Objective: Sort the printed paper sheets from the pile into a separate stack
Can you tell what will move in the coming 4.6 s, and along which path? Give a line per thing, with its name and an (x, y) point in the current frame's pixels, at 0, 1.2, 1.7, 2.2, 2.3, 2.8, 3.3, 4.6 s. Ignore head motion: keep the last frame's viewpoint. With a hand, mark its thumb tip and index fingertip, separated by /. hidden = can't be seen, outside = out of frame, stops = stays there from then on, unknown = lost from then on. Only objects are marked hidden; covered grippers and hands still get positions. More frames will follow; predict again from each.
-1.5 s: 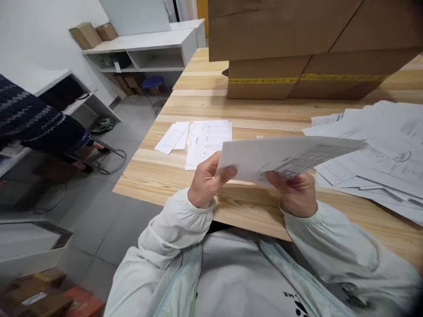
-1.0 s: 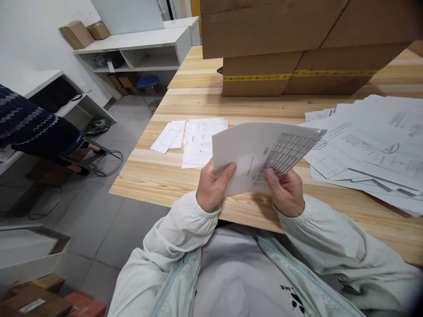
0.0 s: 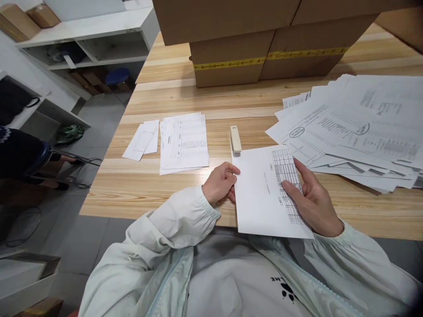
white sheets printed with a grid table: (270, 191) (257, 201) (276, 174) (371, 122) (369, 122) (347, 128) (318, 146) (318, 146)
left hand: (236, 180)/(238, 173) (230, 184)/(231, 185) (234, 170)/(244, 173) (290, 130)/(275, 114) (301, 139)/(285, 123) (301, 162)/(306, 149) (177, 172)/(178, 160) (159, 155)/(157, 143)
right hand: (282, 181)/(290, 158) (238, 128)/(232, 118) (355, 185)/(289, 172) (379, 127)/outside (377, 131)/outside (342, 144)/(350, 132) (276, 170)/(272, 166) (186, 167)/(190, 167)

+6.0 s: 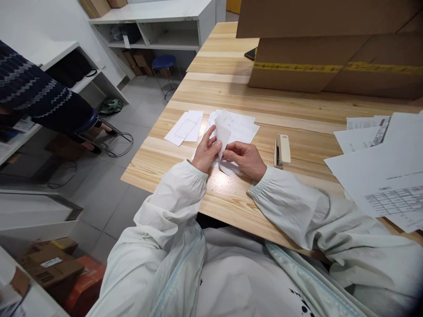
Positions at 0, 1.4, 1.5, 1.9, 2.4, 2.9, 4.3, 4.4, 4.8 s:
white sheet printed with lists: (231, 133) (237, 129) (239, 125) (223, 118) (229, 127) (220, 151) (321, 185) (313, 187) (280, 194)
right hand: (221, 153)/(224, 155) (222, 147)/(224, 154) (223, 147)/(223, 153) (230, 142)/(232, 143) (232, 142)/(232, 141) (230, 159)/(223, 131) (287, 163)/(279, 175) unknown

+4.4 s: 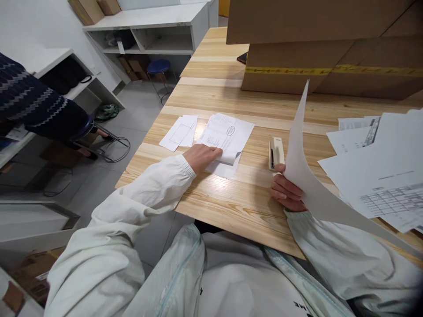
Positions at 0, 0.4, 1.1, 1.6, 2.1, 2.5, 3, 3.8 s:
white sheet printed with lists: (306, 191) (274, 199) (213, 158) (222, 162) hidden hidden hidden hidden
white sheet with an oval stamp: (225, 138) (225, 132) (240, 171) (242, 200) (238, 196) (220, 189) (224, 182) (225, 184)
left hand: (207, 157)/(216, 156) (203, 139)/(203, 139) (222, 185)/(235, 177) (204, 159)/(236, 155) (212, 180)/(226, 168) (198, 174)/(221, 164) (200, 173)/(222, 166) (194, 174)/(223, 166)

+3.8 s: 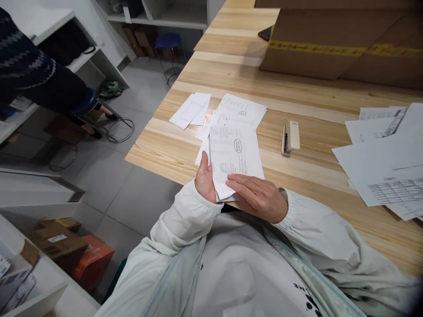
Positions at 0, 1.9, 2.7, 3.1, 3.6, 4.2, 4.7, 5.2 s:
white sheet with an oval stamp: (236, 161) (262, 159) (412, 176) (387, 167) (343, 163) (351, 162) (366, 167) (379, 167)
left hand: (205, 149)/(234, 145) (222, 162)/(228, 155) (322, 191)/(320, 186) (308, 163)/(312, 150) (302, 163)/(294, 149) (299, 157)/(288, 117) (295, 157)/(295, 112) (298, 158)/(305, 115)
right hand: (235, 192)/(225, 185) (299, 184)/(295, 171) (362, 189)/(378, 183) (347, 176)/(354, 174) (318, 179)/(329, 170) (391, 177)/(375, 157) outside unknown

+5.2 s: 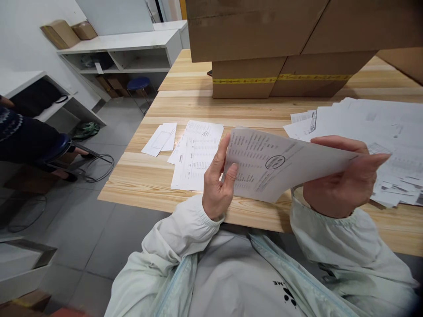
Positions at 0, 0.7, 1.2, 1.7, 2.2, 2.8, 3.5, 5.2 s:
white sheet with an oval stamp: (278, 165) (273, 173) (272, 173) (282, 163) (285, 219) (277, 197) (269, 202) (341, 145)
white sheet printed with lists: (190, 166) (190, 166) (190, 166) (190, 166) (190, 166) (190, 166) (190, 166) (207, 175)
left hand: (236, 168)/(226, 137) (231, 160)/(234, 162) (232, 157)/(232, 161) (242, 160)/(236, 164) (251, 197)/(249, 192) (245, 184)/(253, 183) (245, 182)/(253, 180) (211, 224)/(211, 198)
right hand: (387, 150)/(313, 144) (366, 132)/(299, 142) (380, 140)/(294, 141) (301, 159)/(297, 156) (289, 192)/(287, 185) (286, 174)/(290, 164) (222, 138)/(218, 135) unknown

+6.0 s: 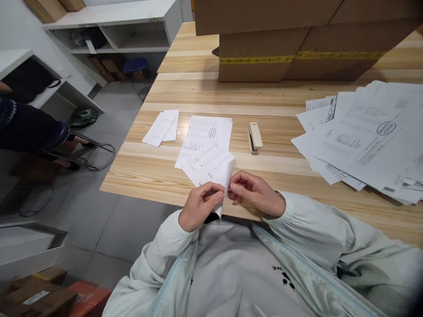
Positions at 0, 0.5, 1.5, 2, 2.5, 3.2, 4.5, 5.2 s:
white sheet printed with lists: (213, 172) (213, 173) (216, 172) (268, 137) (317, 94) (298, 109) (228, 182) (213, 157)
white sheet printed with lists: hidden hidden (239, 196) (224, 211) (223, 199) (232, 194) (203, 215) hidden
left hand: (227, 193)/(227, 194) (232, 198)/(227, 190) (224, 199)/(230, 199) (184, 182)/(175, 169) (195, 187)/(182, 173) (211, 172)/(214, 170) (195, 166)/(201, 170) (175, 162)/(182, 154)
right hand: (230, 186)/(232, 189) (231, 187)/(232, 189) (244, 184)/(240, 163) (282, 152)/(288, 159) (374, 114)/(375, 97) (326, 114)/(331, 111) (260, 197)/(250, 184) (263, 188)/(276, 136)

